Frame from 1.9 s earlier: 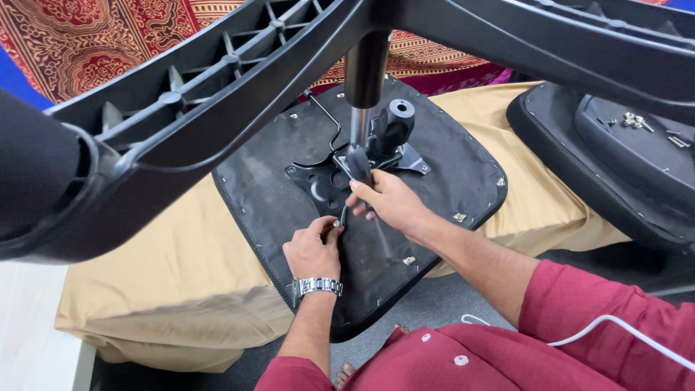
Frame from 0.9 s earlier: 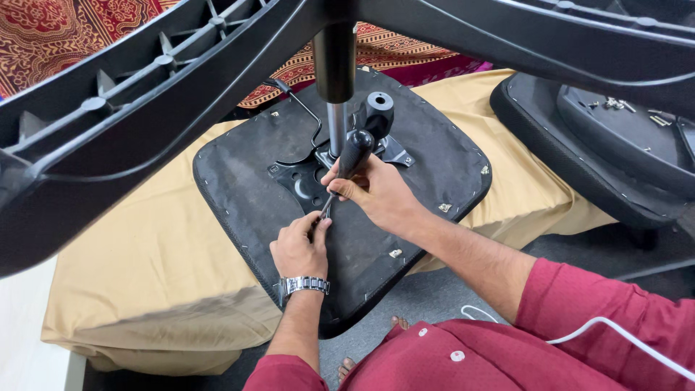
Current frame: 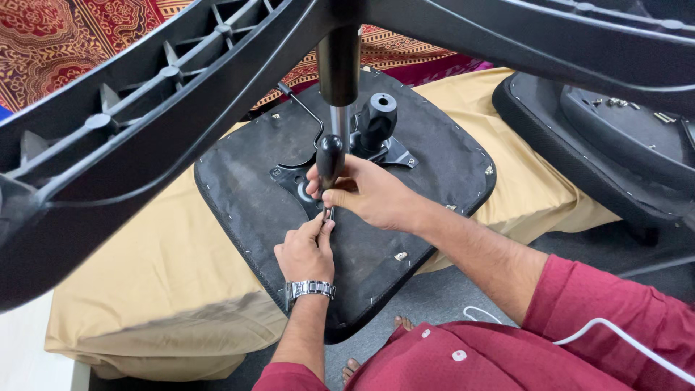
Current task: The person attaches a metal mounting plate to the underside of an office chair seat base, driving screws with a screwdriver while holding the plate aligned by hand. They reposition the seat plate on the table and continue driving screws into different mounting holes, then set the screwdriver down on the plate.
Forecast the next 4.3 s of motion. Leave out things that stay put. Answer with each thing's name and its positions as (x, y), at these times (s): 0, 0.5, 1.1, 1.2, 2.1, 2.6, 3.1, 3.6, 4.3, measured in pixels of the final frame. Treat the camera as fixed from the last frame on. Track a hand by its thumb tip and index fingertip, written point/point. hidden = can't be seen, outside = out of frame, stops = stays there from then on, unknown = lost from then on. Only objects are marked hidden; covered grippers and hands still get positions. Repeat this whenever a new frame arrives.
black-handled screwdriver: (328, 172) (344, 175) (327, 178) (328, 174) (336, 180) stops
right hand: (323, 200)/(313, 176) (328, 200)/(329, 190) (322, 202)/(318, 181) (323, 202)/(321, 179) (318, 209)/(319, 198) (320, 214)/(311, 198) (324, 208)/(322, 187) (323, 208)/(318, 195) (318, 209)/(316, 203)

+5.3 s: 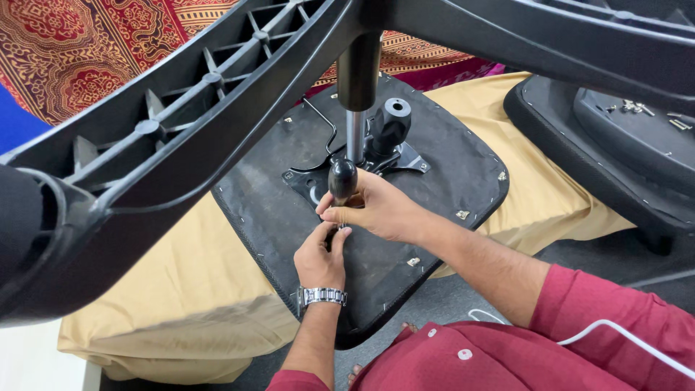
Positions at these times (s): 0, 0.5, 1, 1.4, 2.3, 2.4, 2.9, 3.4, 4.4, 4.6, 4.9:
black-handled screwdriver: (342, 187) (344, 177) (349, 181) (343, 179) (346, 176) (342, 176) (347, 178) stops

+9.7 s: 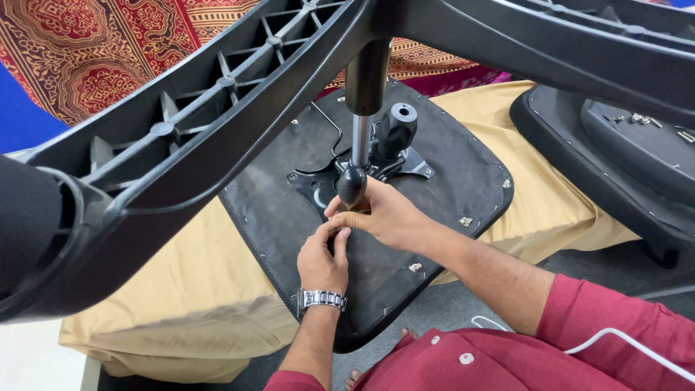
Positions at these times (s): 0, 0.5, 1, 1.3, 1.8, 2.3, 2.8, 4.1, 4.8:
black-handled screwdriver: (351, 192) (358, 185) (361, 190) (356, 194) (362, 189) (345, 188) (351, 196) (366, 195) (344, 200)
right hand: (336, 219)/(335, 207) (345, 215)/(339, 197) (339, 220)/(335, 211) (337, 220)/(332, 215) (341, 221)/(337, 210) (345, 219)/(334, 206) (344, 225)/(339, 204) (347, 227)/(342, 216) (346, 231)/(333, 212)

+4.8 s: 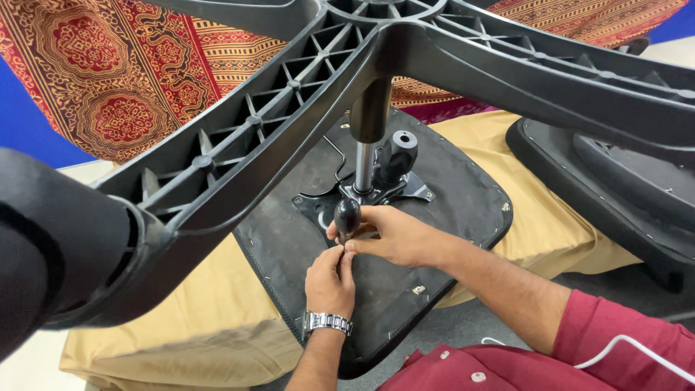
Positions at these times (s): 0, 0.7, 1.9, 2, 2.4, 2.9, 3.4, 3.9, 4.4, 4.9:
black-handled screwdriver: (346, 222) (347, 230) (355, 227) (353, 223) (360, 224) (360, 218) (353, 221) (356, 221) (348, 224) (349, 226)

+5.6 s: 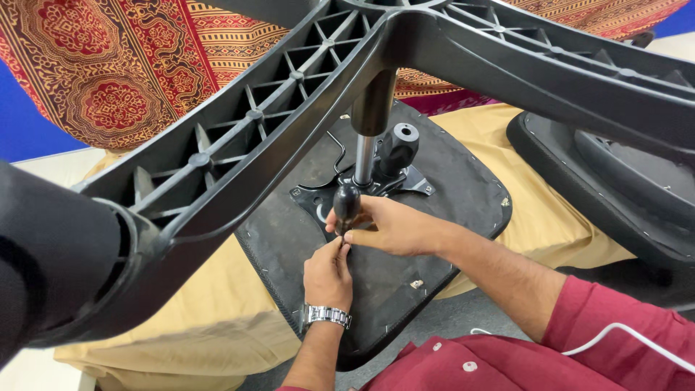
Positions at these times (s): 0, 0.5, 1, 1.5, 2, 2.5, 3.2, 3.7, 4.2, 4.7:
black-handled screwdriver: (346, 209) (350, 215) (348, 215) (351, 211) (355, 208) (352, 214) (354, 212) (352, 214) (364, 207) (350, 210)

